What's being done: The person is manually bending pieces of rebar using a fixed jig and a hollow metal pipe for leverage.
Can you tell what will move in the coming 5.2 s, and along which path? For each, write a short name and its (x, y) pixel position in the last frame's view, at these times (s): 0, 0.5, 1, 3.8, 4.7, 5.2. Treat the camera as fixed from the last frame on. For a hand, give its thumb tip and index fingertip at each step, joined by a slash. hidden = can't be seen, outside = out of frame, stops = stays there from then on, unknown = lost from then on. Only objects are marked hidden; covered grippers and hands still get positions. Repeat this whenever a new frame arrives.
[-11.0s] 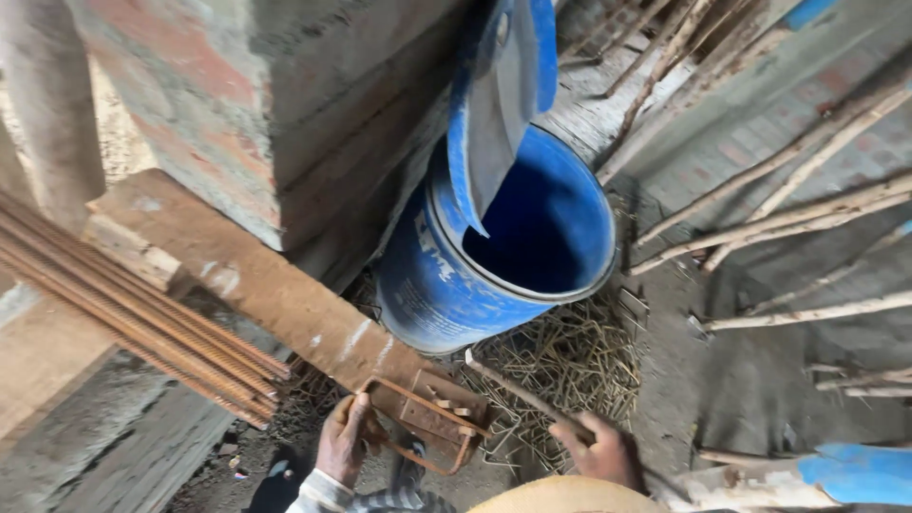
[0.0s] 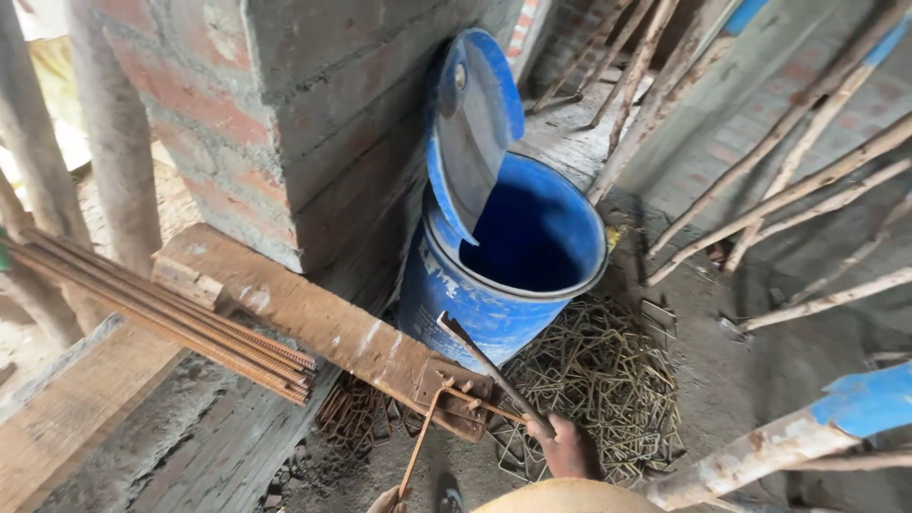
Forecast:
metal bending pipe: (499, 378) (547, 370) (579, 325) hidden hidden (556, 380)
rusty rebar piece: (442, 392) hidden hidden (436, 406) (461, 355) (452, 408)
right hand: (529, 425)/(532, 418) (576, 403)/(583, 411) (585, 332)/(599, 308) unknown

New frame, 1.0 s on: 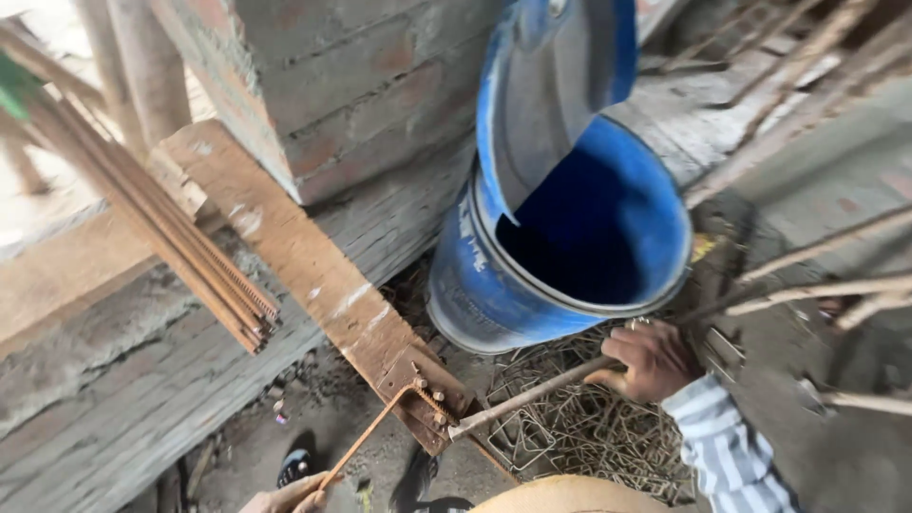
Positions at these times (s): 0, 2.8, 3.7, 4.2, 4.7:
metal bending pipe: (584, 370) hidden hidden (544, 410) (502, 422)
rusty rebar piece: hidden (398, 398) (435, 360) (416, 404) (423, 422)

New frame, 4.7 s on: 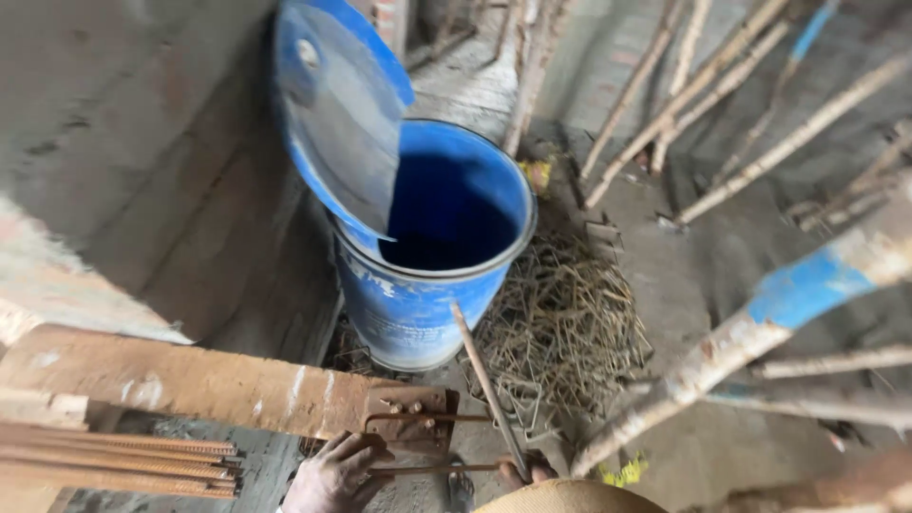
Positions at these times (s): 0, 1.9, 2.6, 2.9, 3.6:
metal bending pipe: (490, 392) hidden (502, 350) (519, 304) (487, 314)
rusty rebar piece: (413, 439) (360, 422) (376, 434) (375, 436) (383, 439)
left hand: (390, 475)/(388, 453) (310, 427)/(333, 427) (303, 433)/(331, 440) (293, 442)/(319, 443) (298, 449)/(325, 452)

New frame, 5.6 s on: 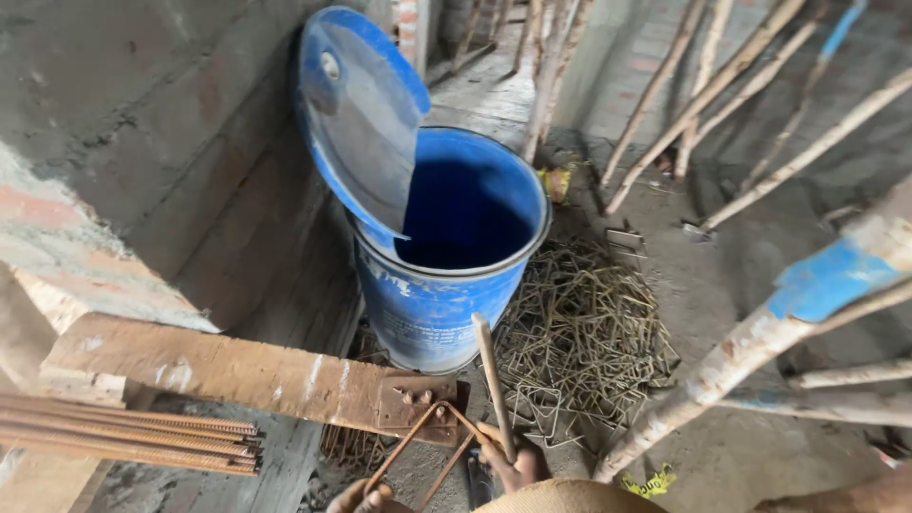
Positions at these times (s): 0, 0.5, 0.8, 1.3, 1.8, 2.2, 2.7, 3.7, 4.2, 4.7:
metal bending pipe: (496, 392) (441, 362) (422, 368) (470, 358) (514, 313) (493, 300) (522, 317) outside (509, 429) (439, 400)
rusty rebar piece: (425, 453) (429, 450) (421, 465) (438, 460) (433, 476) (428, 489) (428, 484) (397, 476) (388, 473) (378, 470)
right hand: (488, 452)/(484, 433) (466, 411)/(457, 402) (461, 418)/(451, 405) (498, 397)/(495, 395) (518, 311)/(530, 278) (502, 307)/(500, 279) (567, 229)/(563, 228) outside (536, 450)/(535, 447) (446, 414)/(436, 406)

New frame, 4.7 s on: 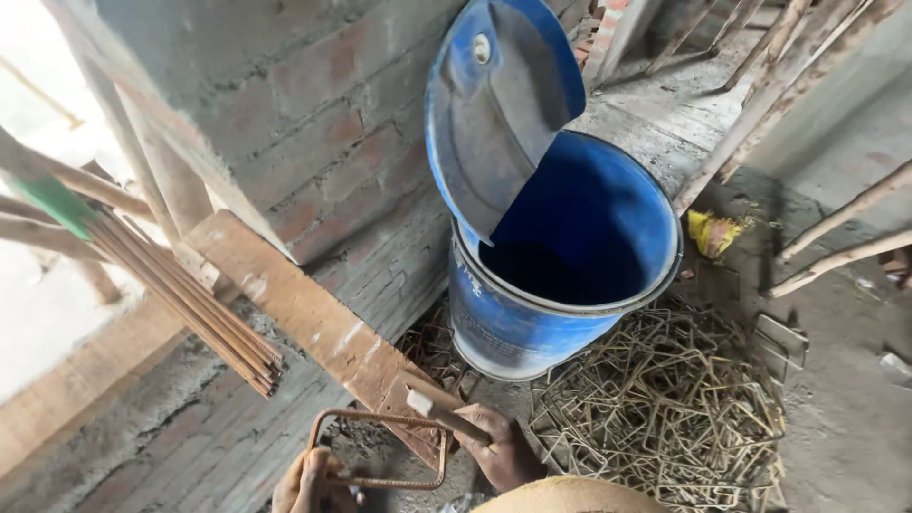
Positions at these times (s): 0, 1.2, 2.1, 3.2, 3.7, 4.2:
metal bending pipe: (453, 420) (547, 405) (567, 353) hidden hidden (517, 372)
rusty rebar piece: (380, 447) (411, 427) (400, 426) (391, 408) (399, 427) (344, 475)
left hand: (312, 453)/(331, 463) (363, 394)/(372, 419) (358, 390)/(363, 412) (353, 383)/(354, 366) (360, 407)/(365, 416) (307, 462)/(313, 445)
right hand: (454, 436)/(448, 424) (550, 426)/(571, 433) (554, 369)/(575, 347) unknown

